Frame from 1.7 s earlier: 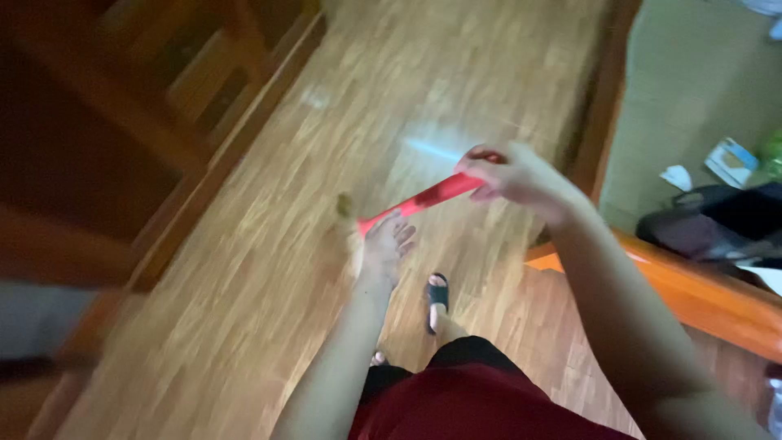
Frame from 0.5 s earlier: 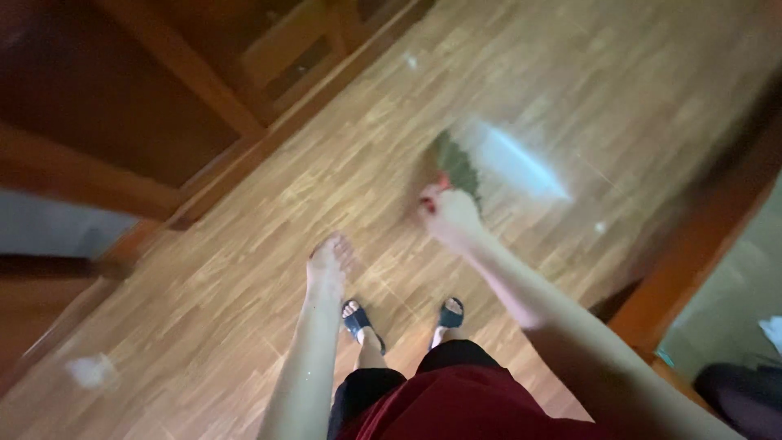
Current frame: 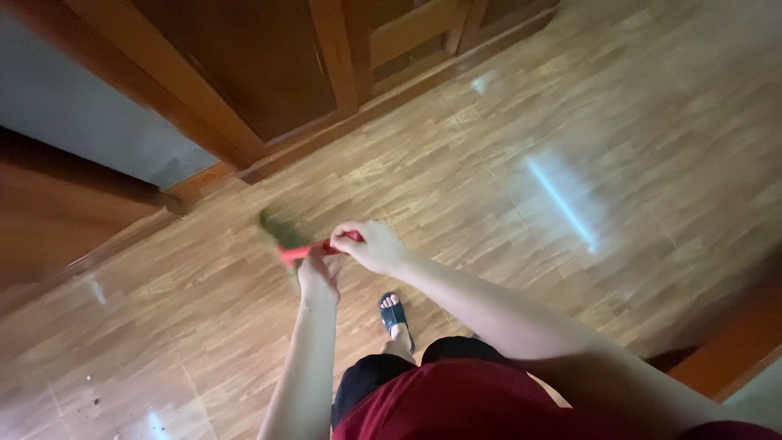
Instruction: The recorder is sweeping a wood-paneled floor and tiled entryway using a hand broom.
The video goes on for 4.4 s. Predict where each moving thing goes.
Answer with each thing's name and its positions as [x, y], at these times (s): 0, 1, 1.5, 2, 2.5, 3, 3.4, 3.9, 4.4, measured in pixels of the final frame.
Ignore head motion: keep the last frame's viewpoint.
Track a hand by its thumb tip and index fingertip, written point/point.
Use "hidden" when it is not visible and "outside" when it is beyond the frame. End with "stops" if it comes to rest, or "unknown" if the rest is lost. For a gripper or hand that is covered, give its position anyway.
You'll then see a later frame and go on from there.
red-handled straw broom: [301, 252] [572, 27] [360, 102] [111, 242] [232, 133] [221, 206] [69, 373] [166, 386] [181, 391]
left hand: [318, 245]/[319, 243] [402, 126]/[408, 128] [306, 182]/[313, 180] [200, 214]/[179, 212] [272, 137]/[269, 137] [266, 233]/[258, 217] [168, 318]/[159, 313] [225, 322]/[218, 307] [233, 393]/[224, 372]
right hand: [335, 242]/[334, 240] [558, 29]/[561, 28] [340, 131]/[342, 130] [155, 205]/[162, 208] [171, 121]/[197, 119] [209, 236]/[208, 233] [149, 328]/[139, 326] [142, 393]/[155, 373] outside/[174, 435]

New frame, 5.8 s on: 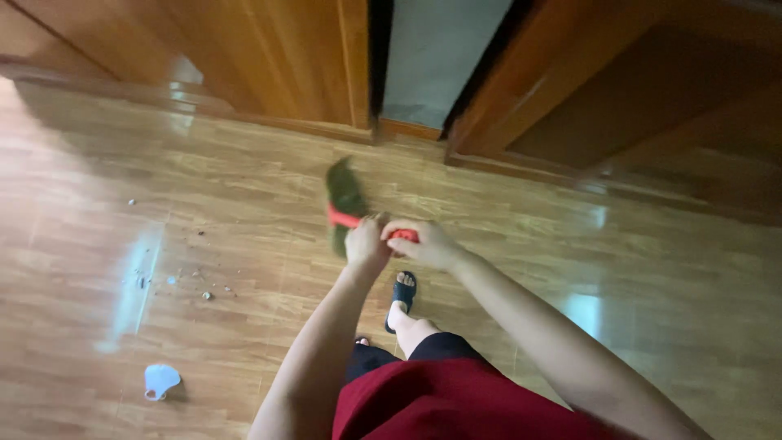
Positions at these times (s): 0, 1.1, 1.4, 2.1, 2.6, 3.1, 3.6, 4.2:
red-handled straw broom: [345, 219] [382, 162] [320, 147] [308, 153] [61, 183] [152, 97] [20, 128] [19, 17]
left hand: [393, 241]/[387, 227] [412, 191]/[414, 186] [395, 169]/[391, 155] [347, 173]/[349, 165] [178, 170]/[166, 163] [208, 109]/[205, 98] [129, 117]/[122, 115] [81, 23]/[75, 15]
right hand: [391, 245]/[385, 240] [401, 187]/[401, 183] [389, 158]/[385, 159] [322, 163]/[321, 161] [156, 164]/[153, 166] [159, 109]/[157, 100] [108, 108]/[107, 113] [21, 5]/[24, 5]

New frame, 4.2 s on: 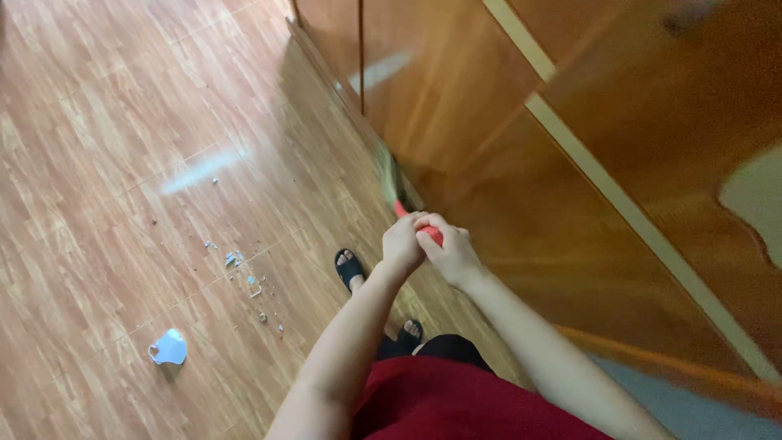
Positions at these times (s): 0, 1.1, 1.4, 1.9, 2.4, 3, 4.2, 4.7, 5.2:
red-handled straw broom: [400, 208] [270, 37] outside outside outside outside outside [136, 365] [10, 152]
left hand: [431, 232]/[431, 218] [315, 61]/[314, 54] [279, 24]/[274, 18] outside outside outside [223, 354]/[215, 371] [214, 340]/[211, 357] [122, 219]/[114, 234]
right hand: [419, 233]/[418, 223] [290, 36]/[288, 34] outside/[266, 0] outside outside outside [204, 356]/[196, 369] [160, 299]/[148, 305] [11, 122]/outside

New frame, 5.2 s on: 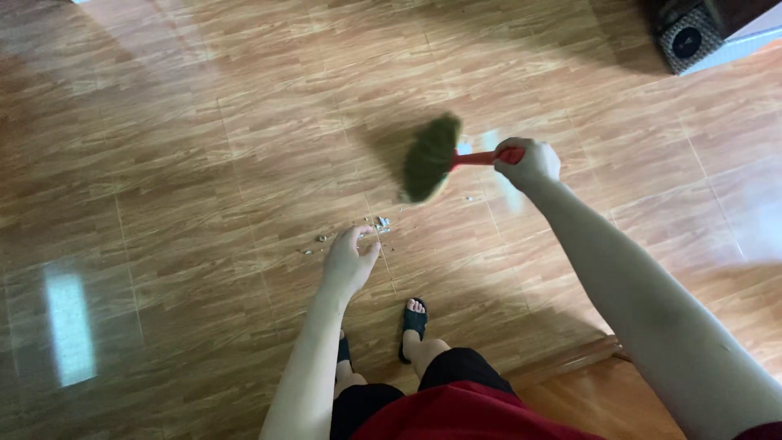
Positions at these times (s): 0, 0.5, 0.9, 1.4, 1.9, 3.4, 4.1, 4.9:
red-handled straw broom: [464, 159] [436, 176] [140, 362] [188, 341] [408, 218] [318, 314] [441, 292] [307, 404]
left hand: [375, 246]/[366, 230] [328, 281]/[325, 266] [214, 349]/[216, 333] [173, 383]/[174, 368] [301, 286]/[301, 273] [295, 325]/[293, 313] [325, 326]/[323, 311] [297, 401]/[294, 389]
right hand: [491, 167]/[495, 156] [417, 186]/[419, 176] [189, 364]/[182, 351] [248, 337]/[245, 322] [431, 225]/[430, 215] [360, 302]/[354, 287] [349, 334]/[347, 319] [352, 371]/[339, 361]

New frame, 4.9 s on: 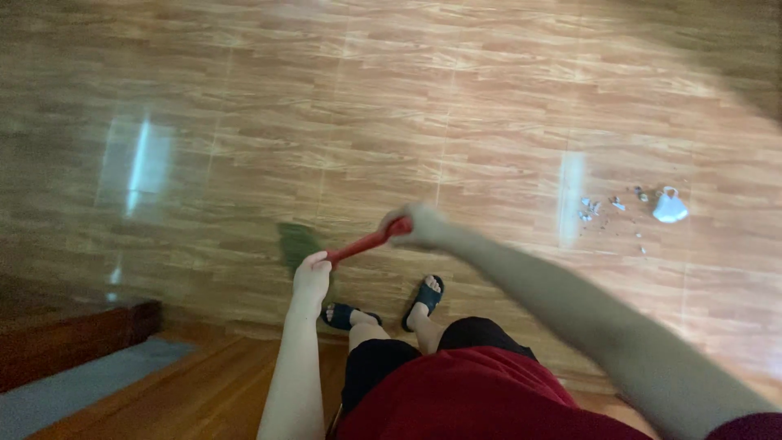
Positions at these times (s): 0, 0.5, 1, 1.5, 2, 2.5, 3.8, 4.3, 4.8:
red-handled straw broom: [345, 252] [559, 196] [350, 176] [89, 308] [201, 198] [419, 44] outside outside outside
left hand: [327, 262]/[326, 254] [406, 218]/[403, 207] [343, 205]/[327, 184] [179, 263]/[163, 264] [255, 178]/[256, 173] [412, 75]/[426, 74] [204, 35]/[197, 32] outside outside
right hand: [394, 244]/[386, 232] [557, 188]/[556, 177] [347, 201]/[336, 189] [132, 282]/[117, 284] [226, 193]/[218, 189] [393, 78]/[390, 71] outside outside outside

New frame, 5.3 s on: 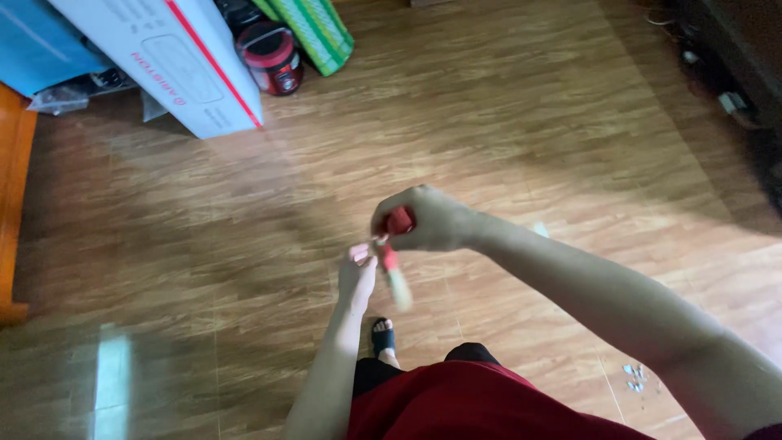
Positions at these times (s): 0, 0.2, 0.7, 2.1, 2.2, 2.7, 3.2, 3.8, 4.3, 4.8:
red-handled straw broom: [389, 254] [279, 239] [337, 198] [320, 59] [290, 70] [388, 63] [529, 61] outside [326, 5] outside
left hand: [375, 256]/[369, 245] [314, 255]/[302, 244] [326, 240]/[326, 232] [342, 124]/[338, 123] [318, 123]/[313, 122] [347, 98]/[350, 98] [451, 66]/[449, 65] outside [352, 39]/[353, 40] [417, 14]/[419, 10]
right hand: [394, 245]/[383, 233] [324, 246]/[312, 240] [391, 209]/[382, 199] [358, 69]/[346, 61] [338, 83]/[327, 76] [428, 66]/[425, 61] [520, 47]/[524, 44] outside outside outside

